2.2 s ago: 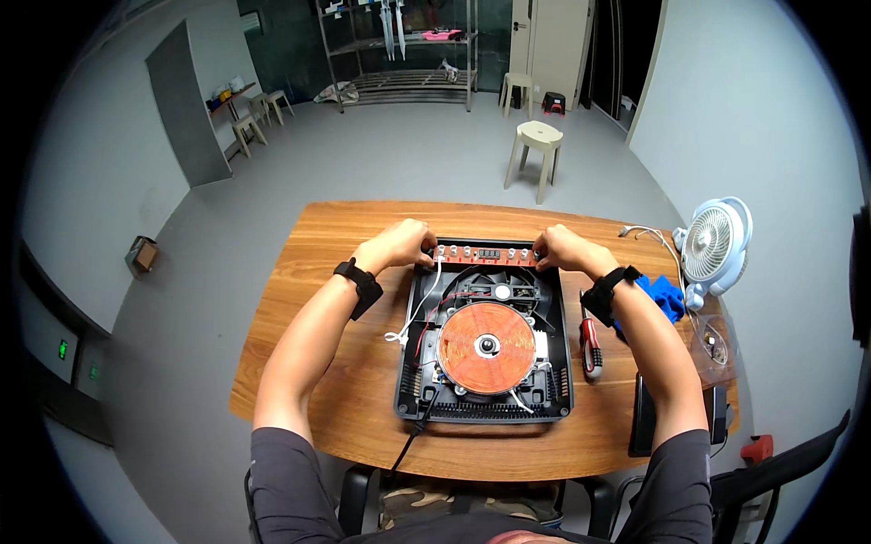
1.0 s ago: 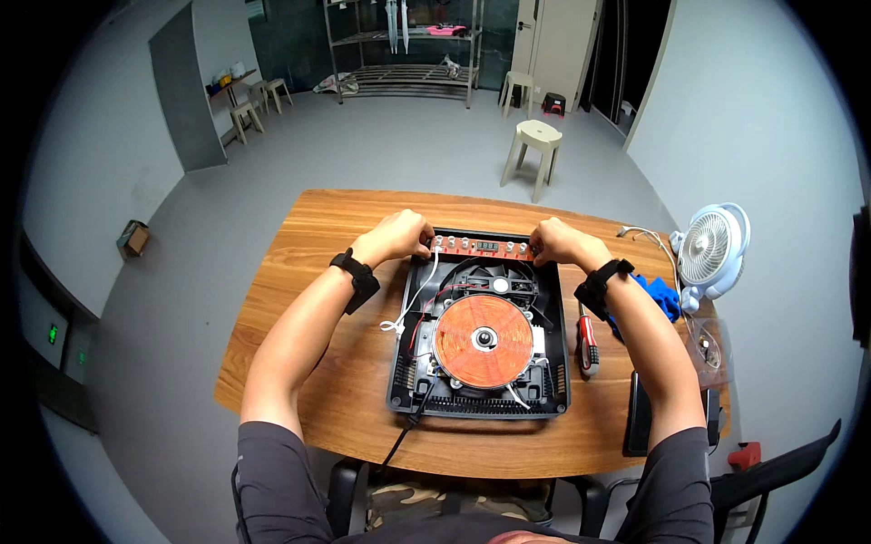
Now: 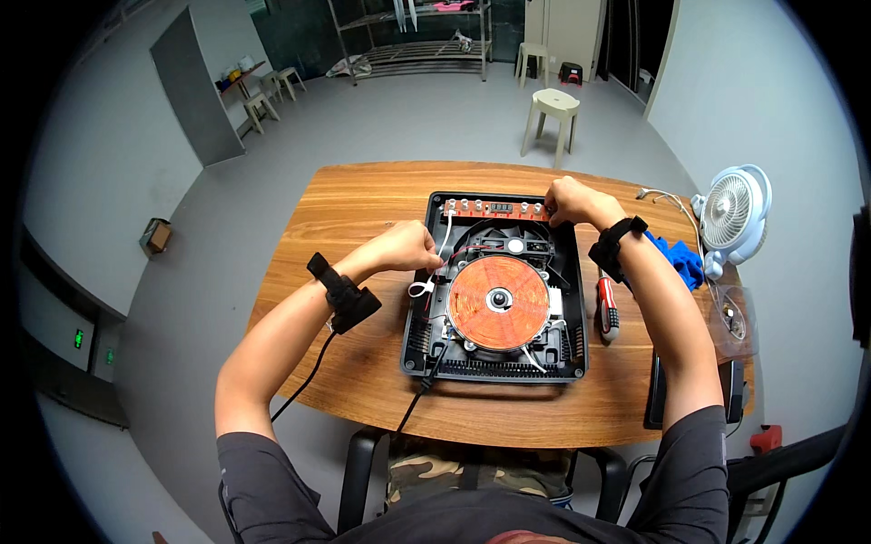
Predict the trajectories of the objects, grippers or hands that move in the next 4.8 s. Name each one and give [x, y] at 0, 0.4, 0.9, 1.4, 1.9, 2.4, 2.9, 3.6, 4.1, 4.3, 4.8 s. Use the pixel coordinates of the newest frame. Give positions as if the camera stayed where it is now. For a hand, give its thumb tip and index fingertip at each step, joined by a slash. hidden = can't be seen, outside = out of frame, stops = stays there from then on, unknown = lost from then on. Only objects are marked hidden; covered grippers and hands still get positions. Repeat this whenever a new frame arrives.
white ribbon cable: [433, 273] [434, 286] [435, 291] [439, 294] [440, 261] [427, 262] [415, 259] [421, 258] [427, 257] [428, 258] [444, 299]
left hand: [438, 266]/[425, 267] [432, 281]/[426, 277] [430, 278]/[422, 273] [436, 284]/[426, 273] [436, 309]/[434, 299] [442, 305]/[439, 301] [446, 304]/[443, 299] [444, 305]/[439, 300] [443, 305]/[437, 301] [445, 306]/[437, 301] [420, 268]/[418, 263]
right hand: [554, 225]/[552, 212] [555, 226]/[551, 213] [554, 227]/[549, 214] [554, 226]/[549, 214] [555, 226]/[551, 213] [561, 222]/[559, 210] [562, 224]/[556, 210] [559, 221]/[556, 208] [556, 221]/[555, 204] [556, 225]/[556, 205] [583, 230]/[592, 218]

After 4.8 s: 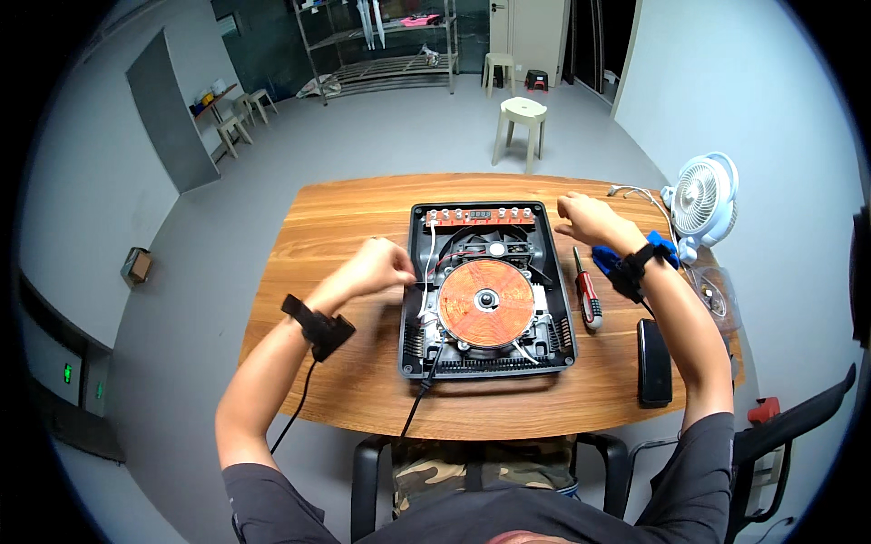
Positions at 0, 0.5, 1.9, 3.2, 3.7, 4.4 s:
red and gray screwdriver: [587, 291] [584, 287] [523, 260] [536, 240] [556, 203] [552, 178]
left hand: [406, 278]/[404, 273] [367, 237]/[366, 232] [415, 248]/[413, 244] [461, 250]/[460, 250] [466, 222]/[469, 213] [471, 225]/[475, 211]
right hand: [558, 229]/[565, 217] [570, 294]/[590, 282] [536, 279]/[543, 261] [547, 249]/[551, 229] [572, 200]/[575, 189] [549, 172]/[561, 154]

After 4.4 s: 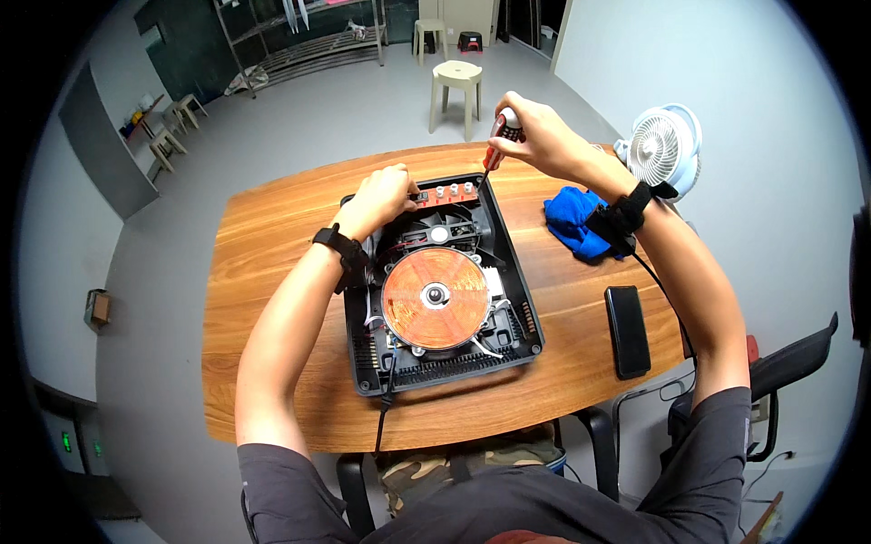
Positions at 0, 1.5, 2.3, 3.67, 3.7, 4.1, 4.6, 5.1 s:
right hand: [492, 142]/[504, 120] [478, 143]/[485, 116] [472, 122]/[503, 116] [475, 116]/[497, 111] [475, 117]/[497, 113] [473, 120]/[494, 117] [468, 121]/[493, 114] [472, 126]/[500, 118]

